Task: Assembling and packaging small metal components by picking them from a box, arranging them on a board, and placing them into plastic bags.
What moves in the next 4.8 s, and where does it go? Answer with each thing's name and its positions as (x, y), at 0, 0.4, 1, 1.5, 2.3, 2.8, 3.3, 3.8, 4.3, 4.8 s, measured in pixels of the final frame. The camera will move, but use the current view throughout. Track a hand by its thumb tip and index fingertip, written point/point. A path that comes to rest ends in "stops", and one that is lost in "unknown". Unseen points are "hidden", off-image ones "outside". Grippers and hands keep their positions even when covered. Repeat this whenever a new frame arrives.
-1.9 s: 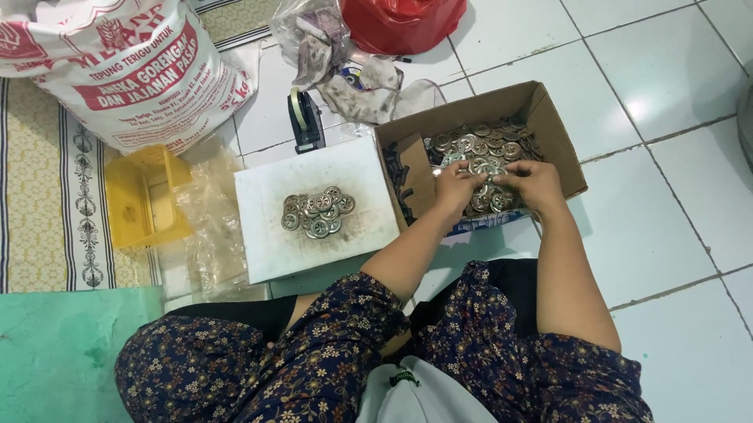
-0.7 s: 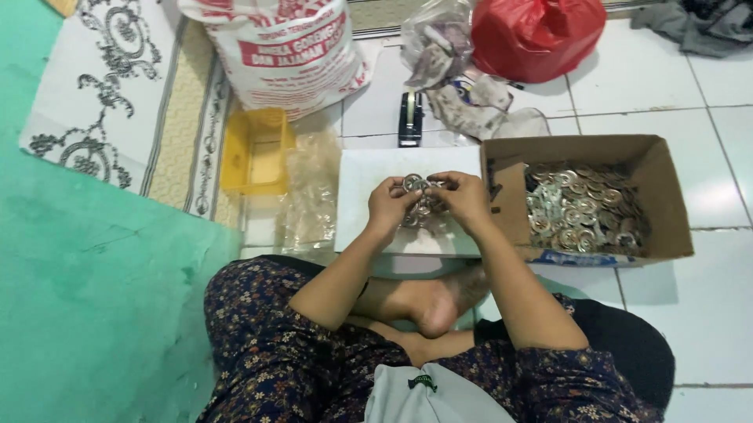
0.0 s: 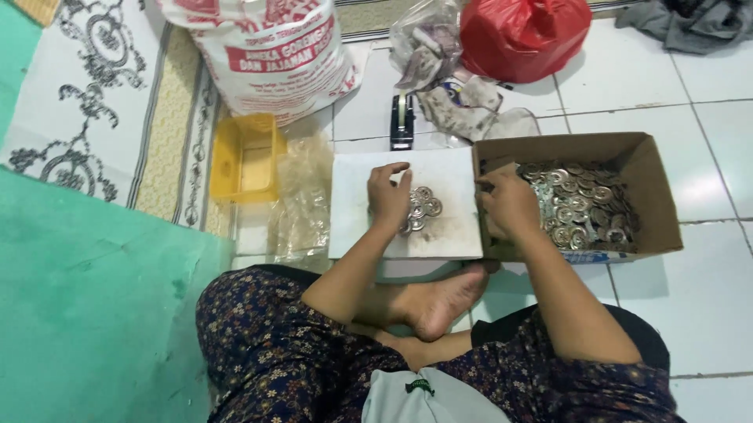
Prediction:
bunch of round metal parts: hidden hidden hidden (574, 219) (583, 212) (585, 214) (512, 188) (400, 192) hidden hidden
left hand: (409, 174)/(407, 168) (550, 198)/(550, 192) (562, 230)/(564, 221) (570, 220)/(560, 212) (566, 202)/(562, 200) (580, 209)/(565, 205) (507, 186)/(492, 179) (399, 192)/(387, 183) (378, 183)/(376, 177) (504, 178)/(507, 171)
right hand: (484, 194)/(484, 181) (607, 229)/(605, 226) (590, 232)/(583, 235) (584, 228)/(590, 221) (598, 213)/(606, 198) (606, 214)/(614, 199) (525, 190)/(533, 173) (407, 198)/(409, 182) (436, 193)/(427, 171) (590, 216)/(594, 203)

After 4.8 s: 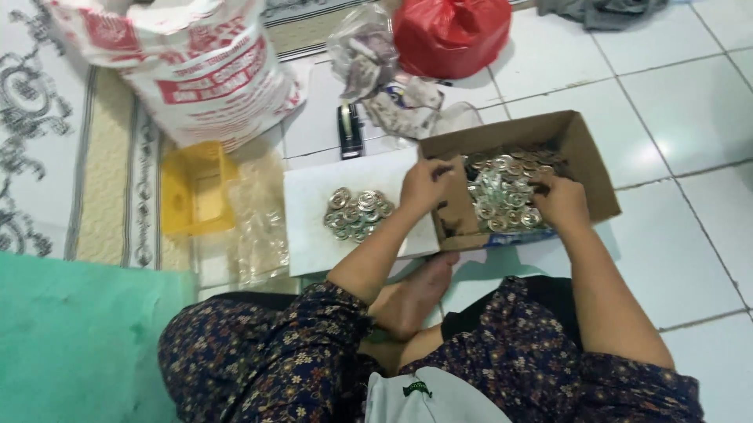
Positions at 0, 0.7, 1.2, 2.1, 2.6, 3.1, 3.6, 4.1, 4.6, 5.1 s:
bunch of round metal parts: hidden hidden hidden hidden (515, 196) (520, 191) (428, 194) (344, 196) hidden hidden
left hand: (448, 174)/(450, 166) (503, 215)/(505, 208) (518, 213)/(511, 205) (513, 196)/(504, 200) (503, 206)/(493, 200) (508, 197)/(506, 182) (433, 202)/(429, 186) (335, 205)/(331, 193) (344, 186)/(345, 174) (500, 204)/(507, 193)
right hand: (535, 197)/(537, 184) (532, 217)/(530, 213) (532, 213)/(528, 206) (528, 214)/(526, 199) (536, 199)/(541, 191) (545, 182)/(552, 171) (434, 194)/(437, 172) (351, 194)/(349, 182) (405, 183)/(400, 170) (523, 194)/(520, 184)

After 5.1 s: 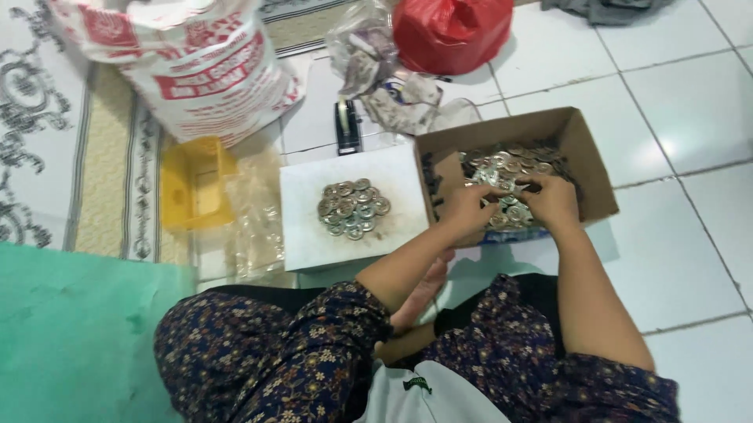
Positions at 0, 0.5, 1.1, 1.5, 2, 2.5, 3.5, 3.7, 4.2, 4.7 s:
bunch of round metal parts: hidden hidden (511, 192) (501, 181) (360, 190) hidden hidden hidden hidden hidden
left hand: (496, 204)/(504, 193) (491, 213)/(488, 215) (504, 191)/(499, 188) (499, 182)/(493, 175) (359, 192)/(351, 182) (267, 205)/(261, 192) (251, 236)/(248, 226) (252, 234)/(251, 229) (207, 202)/(215, 200) (275, 233)/(253, 212)
right hand: (521, 194)/(518, 184) (531, 211)/(523, 207) (523, 196)/(528, 190) (505, 185)/(508, 181) (368, 189)/(371, 185) (342, 187)/(342, 181) (269, 253)/(274, 245) (261, 254)/(267, 250) (243, 277)/(240, 269) (239, 304)/(231, 299)

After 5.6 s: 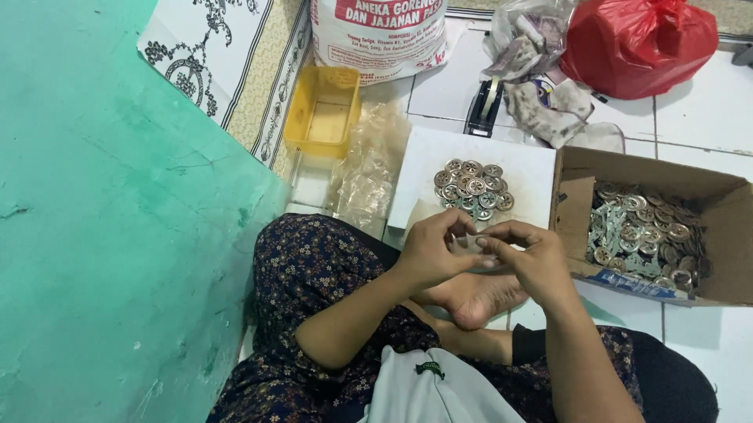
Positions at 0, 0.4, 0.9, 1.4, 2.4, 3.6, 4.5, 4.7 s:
small clear plastic bag: (466, 244) (473, 251) (455, 213) (455, 221) (427, 235) (435, 218) (429, 186) (445, 195)
left hand: (489, 260)/(473, 236) (470, 251)/(468, 238) (465, 238)/(459, 237) (441, 232)/(444, 219) (413, 222)/(412, 200) (429, 235)/(426, 215) (419, 201)/(418, 189) (437, 203)/(433, 197)
right hand: (474, 245)/(477, 235) (481, 242)/(492, 238) (471, 246)/(485, 236) (468, 237)/(473, 240) (445, 251)/(435, 230) (434, 228)/(444, 200) (476, 222)/(473, 189) (483, 218)/(479, 197)

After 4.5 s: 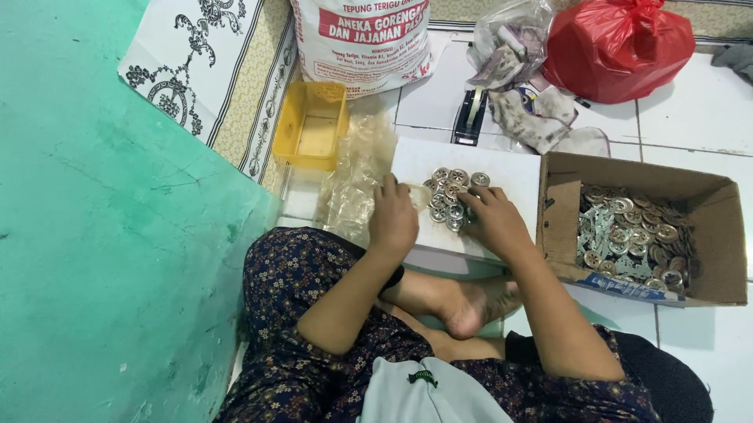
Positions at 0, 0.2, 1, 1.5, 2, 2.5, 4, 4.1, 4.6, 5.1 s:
small clear plastic bag: (415, 196) (432, 204) (434, 199) (444, 193) (448, 187) (449, 188) (433, 195) (436, 195) (441, 190) (435, 194)
bunch of round metal parts: hidden (474, 207) (475, 201) (493, 187) (471, 191) hidden hidden hidden hidden hidden
bunch of round metal parts: hidden hidden hidden hidden hidden hidden (463, 195) (463, 195) (483, 175) (451, 180)
left hand: (406, 211)/(404, 199) (425, 212)/(420, 207) (417, 200)/(417, 193) (431, 194)/(427, 183) (446, 195)/(441, 189) (445, 189)/(439, 182) (425, 198)/(421, 190) (429, 200)/(424, 190) (432, 187)/(428, 183) (438, 188)/(433, 182)
right hand: (465, 230)/(460, 197) (472, 225)/(467, 205) (485, 209)/(485, 191) (499, 188)/(501, 177) (471, 193)/(479, 180) (456, 187)/(458, 170) (462, 212)/(458, 190) (463, 209)/(458, 190) (481, 179)/(482, 166) (450, 194)/(449, 178)

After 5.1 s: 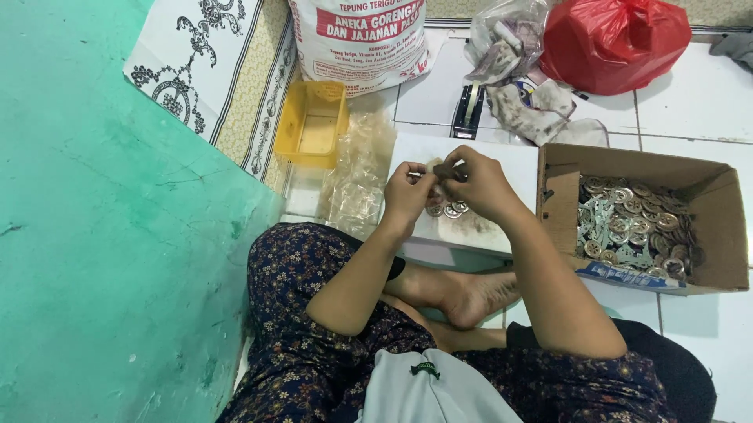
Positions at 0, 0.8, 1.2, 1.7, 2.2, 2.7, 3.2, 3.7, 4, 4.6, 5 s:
small clear plastic bag: (433, 186) (422, 184) (441, 192) (449, 195) (450, 188) (442, 190) (430, 172) (434, 182) (434, 183) (440, 182) (430, 187)
bunch of round metal parts: hidden (480, 193) (485, 196) (482, 194) (485, 161) (455, 167) hidden hidden hidden hidden hidden
bunch of round metal parts: hidden hidden hidden hidden hidden hidden hidden hidden (466, 185) (485, 150) (443, 173)
left hand: (435, 179)/(431, 174) (409, 179)/(408, 172) (429, 188)/(429, 179) (439, 188)/(435, 181) (434, 177)/(433, 174) (434, 178)/(431, 175) (412, 166)/(414, 162) (419, 174)/(418, 170) (420, 176)/(421, 174) (428, 171)/(425, 170) (421, 172)/(419, 169)
right hand: (447, 185)/(446, 169) (486, 210)/(481, 178) (477, 212)/(486, 190) (476, 211)/(482, 189) (473, 175)/(486, 154) (446, 184)/(441, 159) (462, 179)/(455, 160) (449, 201)/(458, 182) (460, 192)/(458, 176) (476, 149)/(492, 124) (430, 186)/(429, 169)

